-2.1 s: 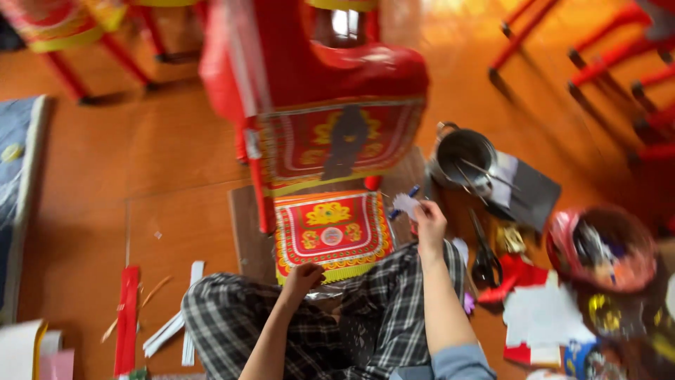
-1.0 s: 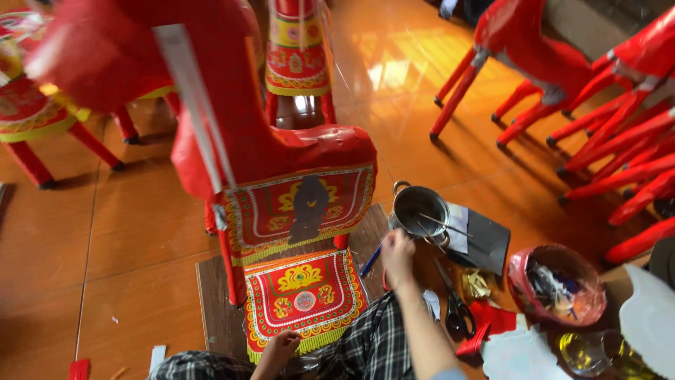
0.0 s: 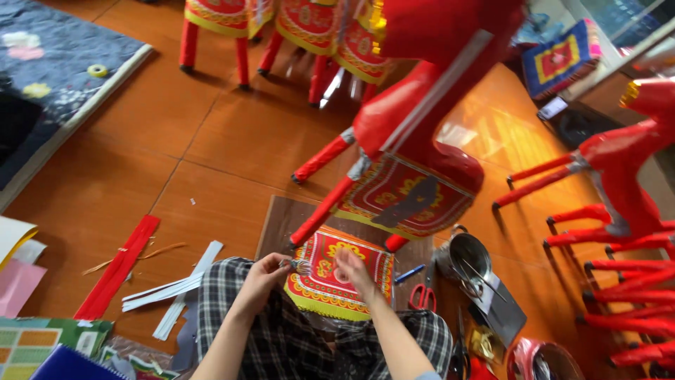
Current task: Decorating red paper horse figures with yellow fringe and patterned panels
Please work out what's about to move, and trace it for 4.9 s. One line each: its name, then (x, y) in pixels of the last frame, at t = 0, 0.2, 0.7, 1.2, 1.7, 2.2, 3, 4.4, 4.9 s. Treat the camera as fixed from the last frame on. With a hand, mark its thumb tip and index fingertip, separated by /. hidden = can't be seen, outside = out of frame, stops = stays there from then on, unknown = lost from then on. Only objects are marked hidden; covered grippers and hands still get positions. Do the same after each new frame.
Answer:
paper horse-eye cutout: (298, 266) (296, 257) (297, 257) (299, 286) (347, 287) (457, 246) (496, 139) (506, 135) (506, 135)
left hand: (292, 267)/(291, 263) (294, 261)/(290, 260) (300, 260)/(296, 257) (310, 288)/(306, 279) (353, 291)/(345, 290) (476, 256)/(472, 252) (508, 160)/(542, 48) (297, 267)/(299, 262) (286, 250)/(291, 242)
right hand: (337, 258)/(333, 259) (312, 230)/(321, 220) (306, 226)/(314, 220) (305, 276)/(309, 277) (361, 307)/(352, 279) (519, 257)/(513, 254) (542, 151)/(572, 142) (433, 307)/(435, 310) (329, 296)/(331, 278)

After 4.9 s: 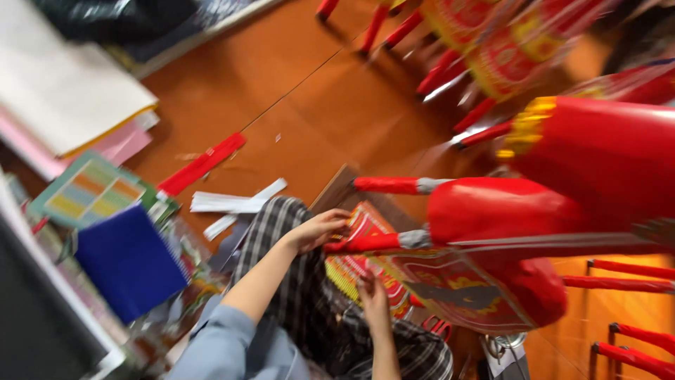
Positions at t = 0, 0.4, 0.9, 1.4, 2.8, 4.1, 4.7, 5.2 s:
blue spiral notebook: (132, 262) (132, 262) (132, 262) (132, 262) (116, 255) (106, 233) (117, 245) (117, 245)
left hand: (344, 223)/(350, 218) (341, 217)/(349, 212) (338, 215)/(348, 212) (342, 220)/(350, 217) (170, 269)/(163, 253) (133, 267)/(123, 240) (251, 234)/(256, 220) unknown
right hand: (359, 282)/(367, 267) (343, 259)/(362, 245) (349, 243)/(359, 240) (359, 209)/(379, 208) (370, 283)/(368, 286) (356, 288)/(356, 283) (362, 290)/(363, 290) (364, 302)/(362, 305)

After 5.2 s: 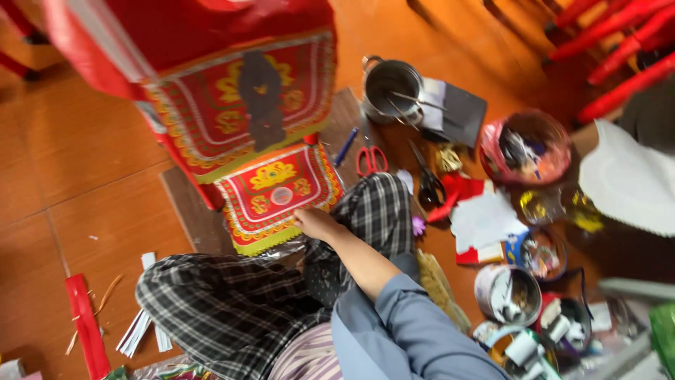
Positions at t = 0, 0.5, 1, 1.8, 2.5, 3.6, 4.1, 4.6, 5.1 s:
bundle of yellow and white fringe strips: hidden hidden hidden hidden outside (251, 248) (253, 250) (193, 275) (91, 375)
right hand: (295, 225)/(300, 226) (290, 224)/(289, 223) (283, 236)/(282, 231) (283, 229)/(287, 226) (273, 236)/(278, 236) (254, 252)/(249, 252) (247, 248)/(253, 252) (299, 190)/(285, 193) (288, 208)/(286, 190)

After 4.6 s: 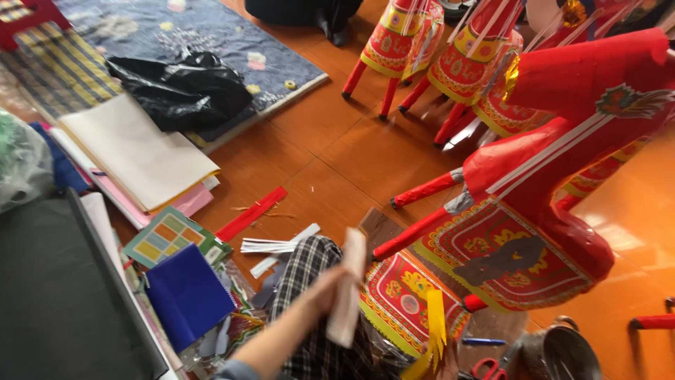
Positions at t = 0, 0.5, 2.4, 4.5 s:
bundle of yellow and white fringe strips: (347, 287) (233, 247) (221, 259) (221, 259)
yellow fringe strip with white back: (432, 332) (427, 331) (386, 300) (393, 296)
left hand: (351, 272)/(357, 276) (242, 240)/(221, 219) (388, 325)/(376, 307) (385, 312)/(379, 314)
right hand: (453, 339)/(441, 326) (432, 336)/(441, 325) (489, 341)/(500, 338) (502, 376)/(490, 372)

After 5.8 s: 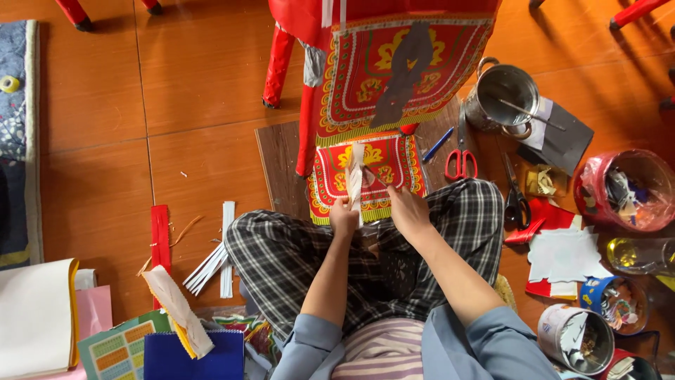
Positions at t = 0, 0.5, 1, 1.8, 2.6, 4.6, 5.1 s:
yellow fringe strip with white back: (355, 182) (355, 184) (353, 183) (348, 184) (343, 187) stops
thin dark glue brush: (380, 180) (385, 169) (379, 202) (383, 243) (355, 201) (371, 247) (391, 245)
right hand: (398, 202)/(389, 191) (406, 194)/(394, 178) (399, 216)/(388, 206) (411, 266)/(399, 255) (366, 203)/(370, 201) (400, 273)/(387, 259) (421, 264)/(410, 252)

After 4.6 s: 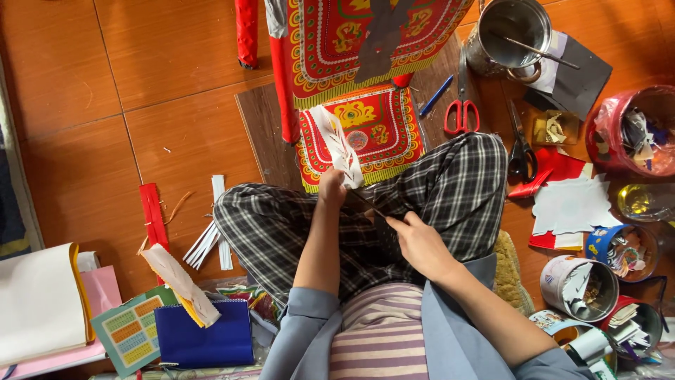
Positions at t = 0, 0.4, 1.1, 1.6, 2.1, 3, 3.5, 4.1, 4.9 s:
yellow fringe strip with white back: (336, 146) (336, 147) (346, 155) (359, 192) (380, 107) hidden hidden hidden hidden
thin dark glue brush: (370, 206) (391, 202) hidden hidden hidden hidden hidden hidden hidden
left hand: (358, 179)/(351, 169) (347, 177)/(348, 162) (355, 182)/(361, 176) (349, 206)/(340, 177) (302, 177)/(298, 173) unknown
right hand: (401, 231)/(387, 217) (423, 220)/(411, 208) (381, 167)/(368, 169) (378, 182)/(368, 184) (473, 28)/(464, 22) unknown

